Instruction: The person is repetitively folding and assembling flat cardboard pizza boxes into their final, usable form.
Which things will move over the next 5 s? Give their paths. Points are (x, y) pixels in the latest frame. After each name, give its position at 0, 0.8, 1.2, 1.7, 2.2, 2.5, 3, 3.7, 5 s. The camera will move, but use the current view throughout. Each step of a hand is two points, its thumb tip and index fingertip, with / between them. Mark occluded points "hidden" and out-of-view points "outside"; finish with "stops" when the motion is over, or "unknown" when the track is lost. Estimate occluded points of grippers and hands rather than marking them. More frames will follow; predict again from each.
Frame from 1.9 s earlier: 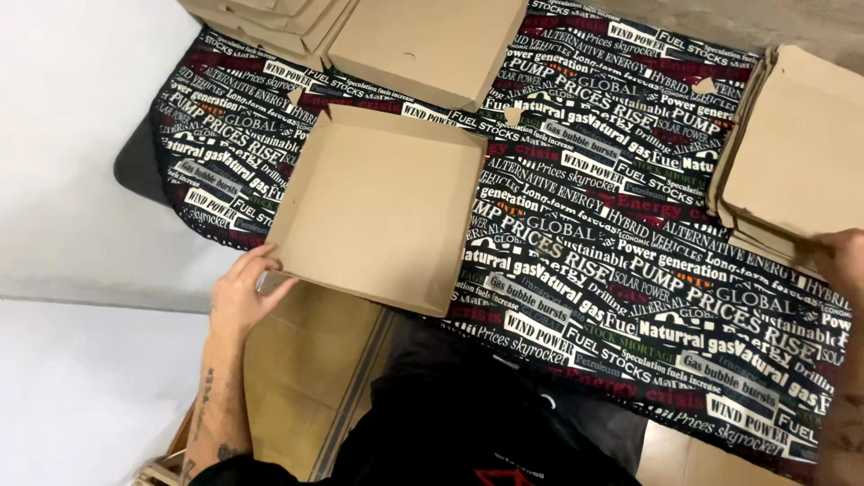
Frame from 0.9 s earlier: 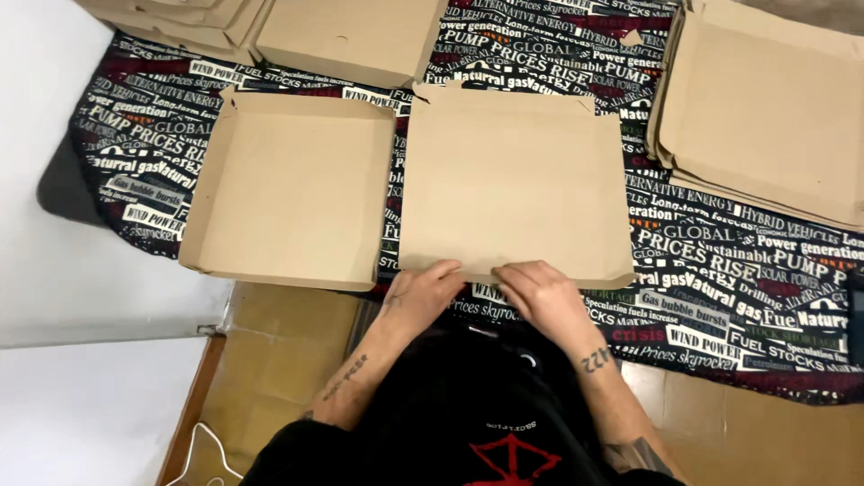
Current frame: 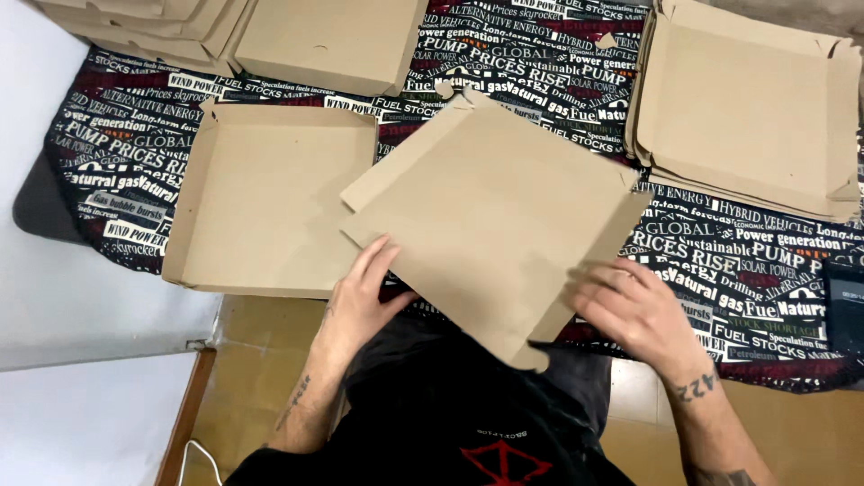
brown cardboard pizza box base: (493, 223) (526, 212) (531, 207) (529, 207) (526, 212) (498, 229) (496, 229) (544, 219) (511, 247)
left hand: (413, 294)/(399, 249) (441, 298)/(438, 298) (451, 297)/(452, 294) (430, 292)/(430, 283) (432, 303)/(441, 297) (382, 282)/(389, 287) (402, 300)/(402, 292) (434, 298)/(445, 283) (381, 232)/(383, 230)
right hand: (572, 302)/(571, 297) (472, 300)/(474, 300) (469, 301)/(470, 299) (496, 302)/(494, 286) (642, 287)/(615, 261) (600, 322)/(580, 282) (581, 328)/(568, 317) (489, 315)/(495, 312) (550, 354)/(550, 349)

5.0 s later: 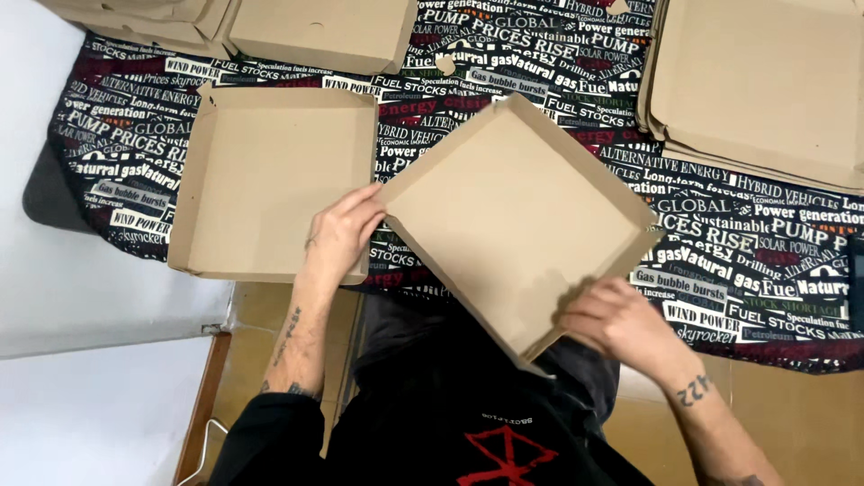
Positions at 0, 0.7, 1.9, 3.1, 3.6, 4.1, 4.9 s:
brown cardboard pizza box lid: (279, 182) (279, 182) (279, 182) (257, 159) (582, 144) (565, 202) (501, 200)
brown cardboard pizza box base: (517, 227) (534, 188) (543, 195) (510, 206) (510, 206) (510, 206) (496, 204)
left hand: (385, 214)/(387, 212) (440, 279)/(432, 276) (452, 278)/(447, 274) (186, 354)/(182, 347) (349, 263)/(364, 231) (446, 278)/(432, 263) (393, 244)/(366, 224)
right hand: (558, 336)/(558, 331) (489, 281)/(495, 281) (479, 287)/(481, 288) (513, 292)/(514, 263) (643, 304)/(642, 278) (636, 297)/(634, 277) (576, 254)/(600, 234)

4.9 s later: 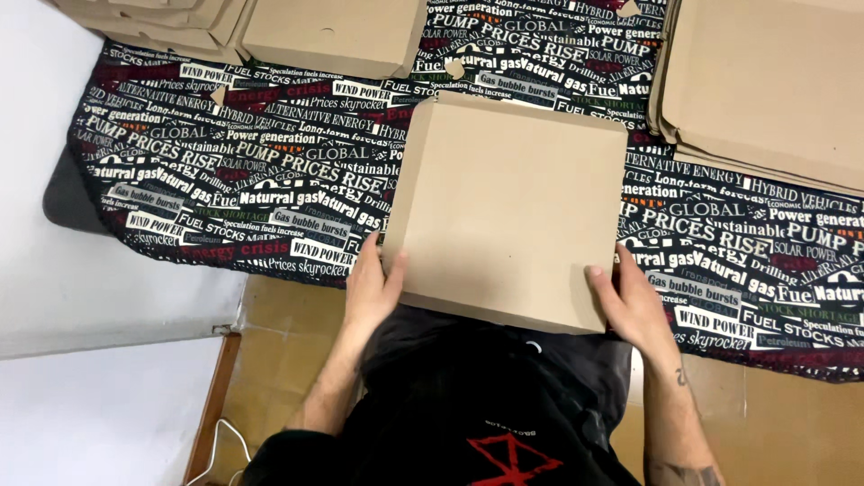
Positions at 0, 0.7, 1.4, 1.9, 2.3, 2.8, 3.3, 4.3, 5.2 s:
brown cardboard pizza box lid: (510, 211) (514, 185) (518, 201) (515, 213) (510, 211) (509, 215) (500, 227) (463, 126) (377, 28)
brown cardboard pizza box base: (505, 216) (509, 189) (512, 196) (510, 208) hidden hidden hidden hidden hidden
left hand: (403, 255)/(376, 235) (455, 91)/(451, 93) (432, 84)/(431, 87) (399, 96)/(421, 103) (399, 112)/(410, 109) (436, 113)/(412, 74) (411, 98)/(422, 106) (314, 100)/(288, 96) (380, 129)/(350, 131)
right hand: (585, 265)/(609, 244) (615, 97)/(627, 115) (626, 107)/(650, 118) (612, 120)/(614, 115) (610, 125)/(618, 116) (611, 125)/(608, 124) (599, 134)/(592, 129) (609, 133)/(601, 134) (443, 105)/(468, 81)

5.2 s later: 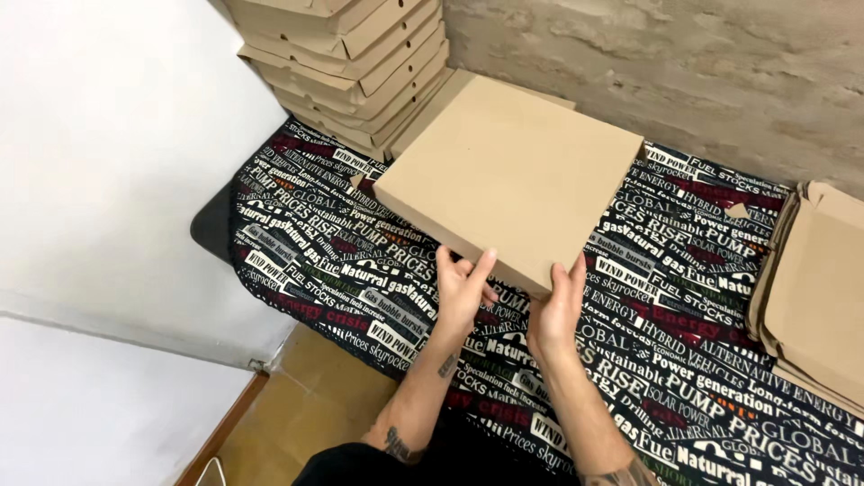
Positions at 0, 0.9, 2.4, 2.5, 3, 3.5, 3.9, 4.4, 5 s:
brown cardboard pizza box lid: (510, 173) (474, 122) (468, 143) stops
brown cardboard pizza box blank: (823, 283) (823, 283) outside outside (795, 364) (647, 354) (649, 357) (575, 362) (593, 345)
left hand: (490, 253)/(459, 243) (510, 201)/(508, 172) (837, 304)/(841, 310) (837, 305)/(849, 308) (599, 359)/(607, 362) (521, 382)/(522, 383) (545, 395)/(547, 383) (462, 344)/(486, 328) (455, 371)/(483, 362)
right hand: (558, 259)/(582, 242) (564, 294)/(567, 275) (740, 465)/(747, 443) (752, 471)/(773, 452) (656, 396)/(658, 389) (561, 404)/(561, 402) (563, 412)/(555, 402) (558, 479)/(557, 482) (542, 424)/(547, 390)

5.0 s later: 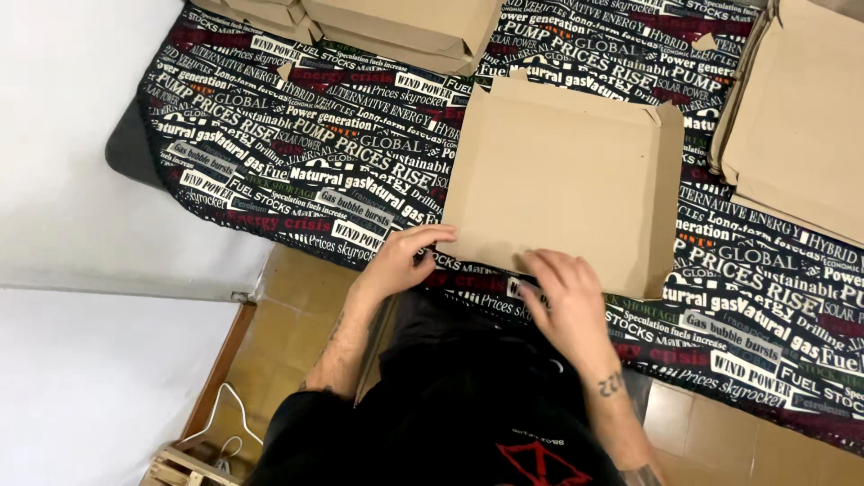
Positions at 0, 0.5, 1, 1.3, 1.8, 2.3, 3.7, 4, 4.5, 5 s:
brown cardboard pizza box blank: (562, 186) (558, 197) (514, 184) (533, 175) (548, 171) (534, 194) (568, 183) (556, 177) (566, 173) (574, 169)
brown cardboard pizza box blank: (810, 119) (810, 119) (810, 119) (810, 119) (810, 119) (810, 119) (810, 119) (810, 119) (810, 119) outside
left hand: (428, 255)/(455, 240) (435, 232)/(469, 226) (436, 259)/(434, 253) (476, 289)/(480, 246) (459, 255)/(464, 250) (437, 241)/(435, 222) (482, 277)/(480, 247) (449, 255)/(449, 253) (441, 254)/(433, 220) (442, 249)/(424, 200)
right hand: (520, 288)/(521, 256) (492, 303)/(483, 300) (635, 256)/(617, 242) (513, 278)/(509, 258) (519, 278)/(507, 268) (610, 271)/(606, 272) (506, 276)/(500, 272) (537, 278)/(538, 260) (784, 234)/(800, 219) (796, 218)/(798, 200)

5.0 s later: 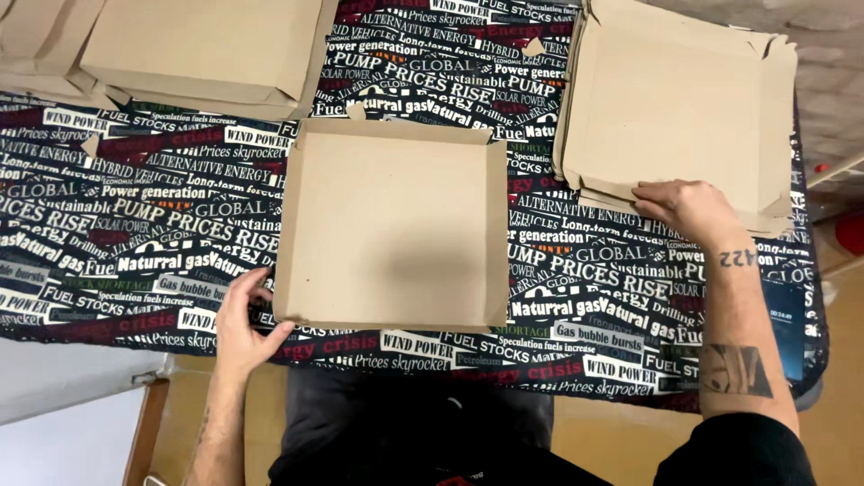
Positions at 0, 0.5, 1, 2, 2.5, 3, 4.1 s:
brown cardboard pizza box blank: (393, 224) (406, 215) (411, 126) (415, 108) stops
brown cardboard pizza box blank: (679, 111) (681, 104) (520, 316) (427, 432) (440, 410) (383, 424) (384, 354)
left hand: (291, 323)/(264, 271) (335, 308)/(310, 289) (351, 206)/(308, 195) (368, 336)/(368, 345) (367, 407)/(380, 392) (337, 359)/(332, 351) (320, 380)/(317, 375)
right hand: (634, 209)/(635, 190) (709, 151)/(696, 152) (704, 208)/(699, 204) (560, 391)/(585, 371) (621, 382)/(638, 404) (580, 250)/(577, 241) (388, 389)/(387, 388)

